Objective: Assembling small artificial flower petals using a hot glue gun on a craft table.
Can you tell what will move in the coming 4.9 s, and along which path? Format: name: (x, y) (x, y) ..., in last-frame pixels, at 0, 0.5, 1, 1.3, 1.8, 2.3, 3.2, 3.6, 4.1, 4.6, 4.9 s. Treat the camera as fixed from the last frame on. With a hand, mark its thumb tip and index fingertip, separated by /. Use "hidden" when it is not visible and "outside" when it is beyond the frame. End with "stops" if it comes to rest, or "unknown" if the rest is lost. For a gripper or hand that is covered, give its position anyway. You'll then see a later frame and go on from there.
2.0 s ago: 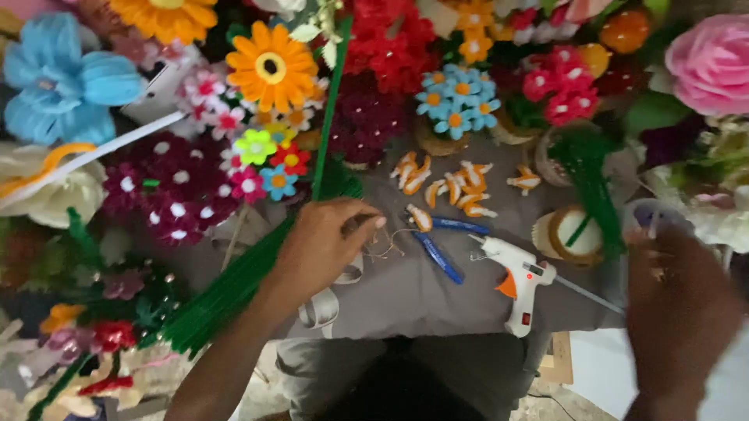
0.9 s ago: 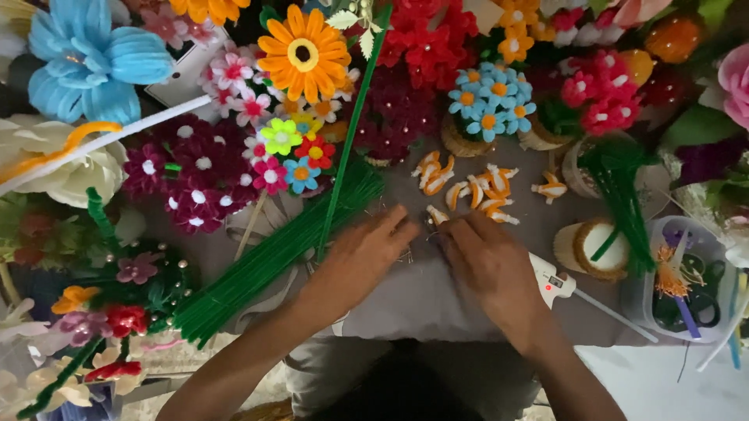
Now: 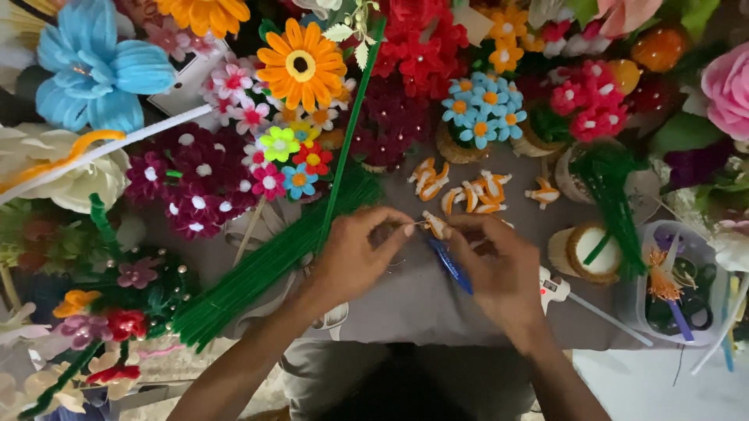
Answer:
bunch of thin orange flower stamens: (421, 223) (457, 226) (467, 232) (470, 235) (469, 233) (472, 238) (477, 220) (478, 220) (453, 222) stops
left hand: (408, 234)/(410, 226) (453, 217)/(454, 210) (465, 233)/(469, 224) (468, 235)/(470, 228) (465, 232)/(467, 233) (476, 231)/(479, 238) (474, 224)/(479, 225) (472, 225)/(477, 227) (461, 203)/(468, 219) (456, 221)/(461, 219) (458, 220)/(462, 215)
right hand: (446, 232)/(449, 218) (456, 220)/(463, 213) (468, 230)/(496, 226) (468, 236)/(502, 232) (471, 232)/(478, 216) (480, 225)/(481, 224) (484, 220)/(484, 216) (481, 221)/(480, 214) (477, 220)/(462, 216) (480, 237)/(457, 219) (478, 236)/(460, 218)

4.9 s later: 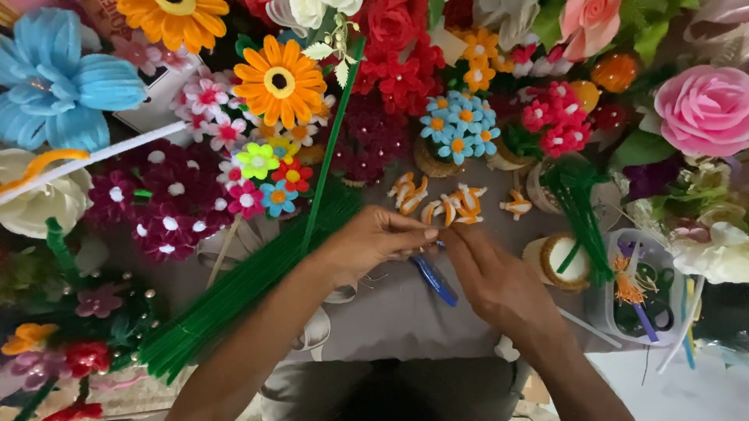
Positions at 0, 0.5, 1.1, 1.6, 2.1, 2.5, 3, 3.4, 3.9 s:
bunch of thin orange flower stamens: (439, 237) (438, 237) (451, 238) (450, 240) (447, 241) (445, 240) (446, 240) (452, 243) (436, 255)
left hand: (438, 235)/(442, 230) (438, 240)/(442, 233) (444, 234)/(457, 231) (443, 238)/(456, 233) (442, 241)/(450, 242) (440, 239)/(445, 239) (440, 237)/(444, 242) (441, 240)/(457, 237) (435, 257)/(438, 256)
right hand: (458, 251)/(440, 233) (462, 239)/(443, 225) (459, 241)/(451, 230) (457, 243)/(452, 233) (449, 245)/(444, 234) (445, 246)/(442, 235) (453, 248)/(446, 237) (456, 252)/(452, 241) (451, 270)/(441, 250)

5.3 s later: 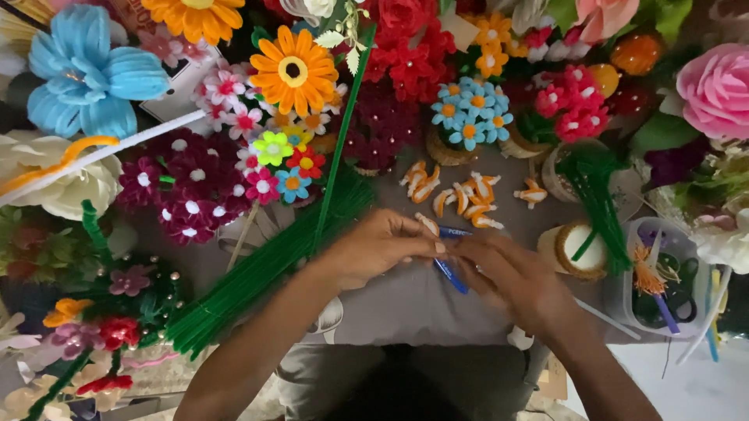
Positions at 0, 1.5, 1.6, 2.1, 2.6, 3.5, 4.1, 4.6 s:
bunch of thin orange flower stamens: (446, 248) (447, 246) (450, 246) (453, 245) (443, 245) (372, 243) (379, 261) (383, 261)
left hand: (444, 249)/(449, 252) (448, 255)/(447, 257) (442, 257)/(441, 262) (447, 250)/(446, 253) (442, 251)/(443, 255) (377, 223)/(383, 212) (367, 271)/(374, 272) (357, 275)/(366, 267)
right hand: (462, 257)/(450, 244) (460, 265)/(461, 261) (459, 251)/(464, 256) (461, 252)/(456, 237) (459, 257)/(448, 238) (372, 277)/(366, 271) (393, 285)/(390, 269) (406, 290)/(402, 282)

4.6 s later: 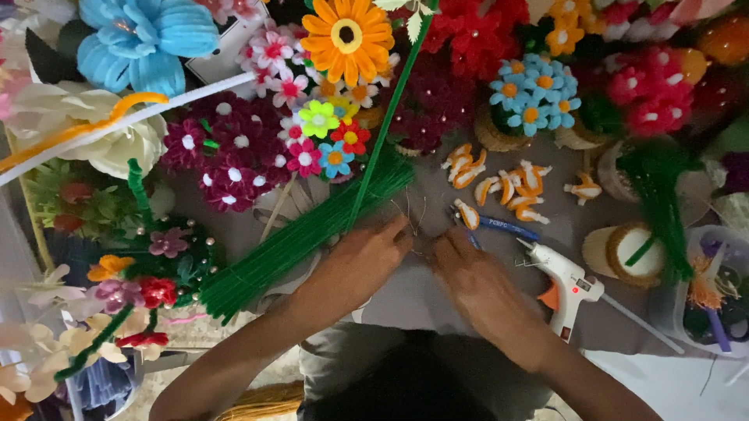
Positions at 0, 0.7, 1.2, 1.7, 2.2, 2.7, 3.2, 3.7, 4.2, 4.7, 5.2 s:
bunch of thin orange flower stamens: (418, 246) (477, 208) (483, 179) (524, 180) (517, 180) (512, 184) (516, 184) (513, 197) (514, 201) (527, 209) (509, 196)
left hand: (389, 257)/(399, 250) (461, 215)/(463, 207) (483, 179)/(480, 173) (530, 181)/(524, 175) (522, 180)/(519, 176) (519, 186)/(517, 182) (515, 189)/(515, 188) (515, 198)/(515, 194) (509, 205)/(508, 199) (504, 193)/(504, 180) (510, 183)/(509, 146)
right hand: (438, 278)/(435, 269) (504, 209)/(513, 191) (525, 223)/(537, 193) (540, 179)/(558, 153) (526, 190)/(541, 163) (522, 182)/(523, 175) (521, 181)/(519, 174) (514, 192)/(517, 186) (536, 183)/(535, 180) (550, 188)/(547, 187) (521, 186)/(521, 183)

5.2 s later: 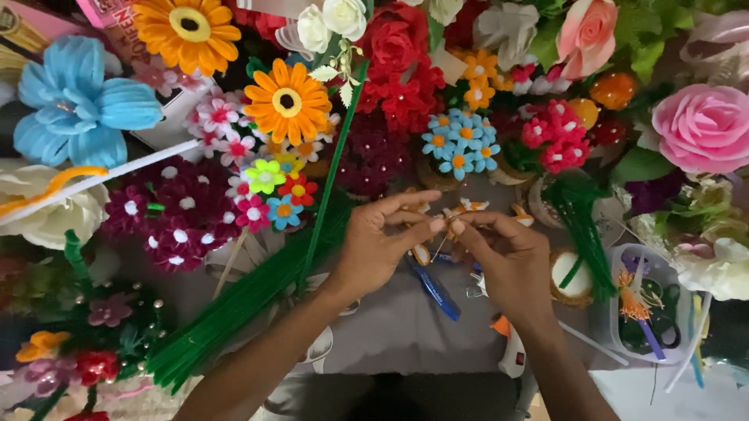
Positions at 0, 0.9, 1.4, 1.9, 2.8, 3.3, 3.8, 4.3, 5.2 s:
bunch of thin orange flower stamens: (446, 235) (450, 242) (455, 253) (453, 248) (447, 246) stops
left hand: (443, 224)/(440, 191) (450, 233)/(446, 194) (447, 251)/(452, 206) (450, 249)/(455, 221) (444, 243)/(454, 247) (440, 241)/(449, 241) (446, 241)/(452, 235) (441, 243)/(445, 242) (437, 243)/(440, 240)
right hand: (455, 225)/(456, 222) (452, 232)/(451, 231) (452, 244)/(449, 249) (452, 243)/(454, 249) (456, 225)/(454, 228) (462, 226)/(457, 229) (455, 244)/(452, 224) (463, 246)/(463, 242) (461, 244)/(460, 237)

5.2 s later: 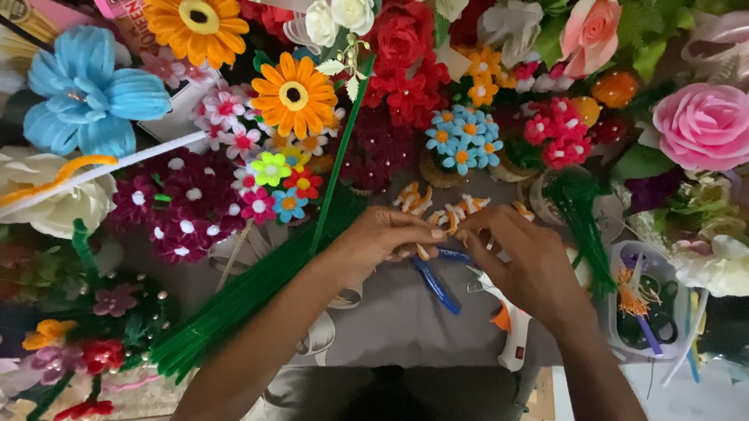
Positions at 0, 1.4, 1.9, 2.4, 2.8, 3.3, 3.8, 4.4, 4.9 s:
bunch of thin orange flower stamens: (451, 234) (449, 215) (446, 214) (447, 218) (446, 216) (442, 218) (441, 220) (454, 246) (453, 255)
left hand: (441, 236)/(444, 234) (444, 222)/(441, 212) (440, 219)/(437, 209) (444, 221)/(442, 212) (440, 220)/(439, 213) (440, 222)/(443, 222) (441, 221)/(446, 224) (455, 247)/(455, 248) (459, 255)/(459, 255)
right hand: (465, 237)/(464, 230) (445, 219)/(454, 208) (442, 229)/(448, 211) (445, 231)/(456, 212) (443, 231)/(451, 211) (444, 237)/(446, 218) (436, 242)/(438, 215) (461, 246)/(453, 240) (456, 254)/(453, 243)

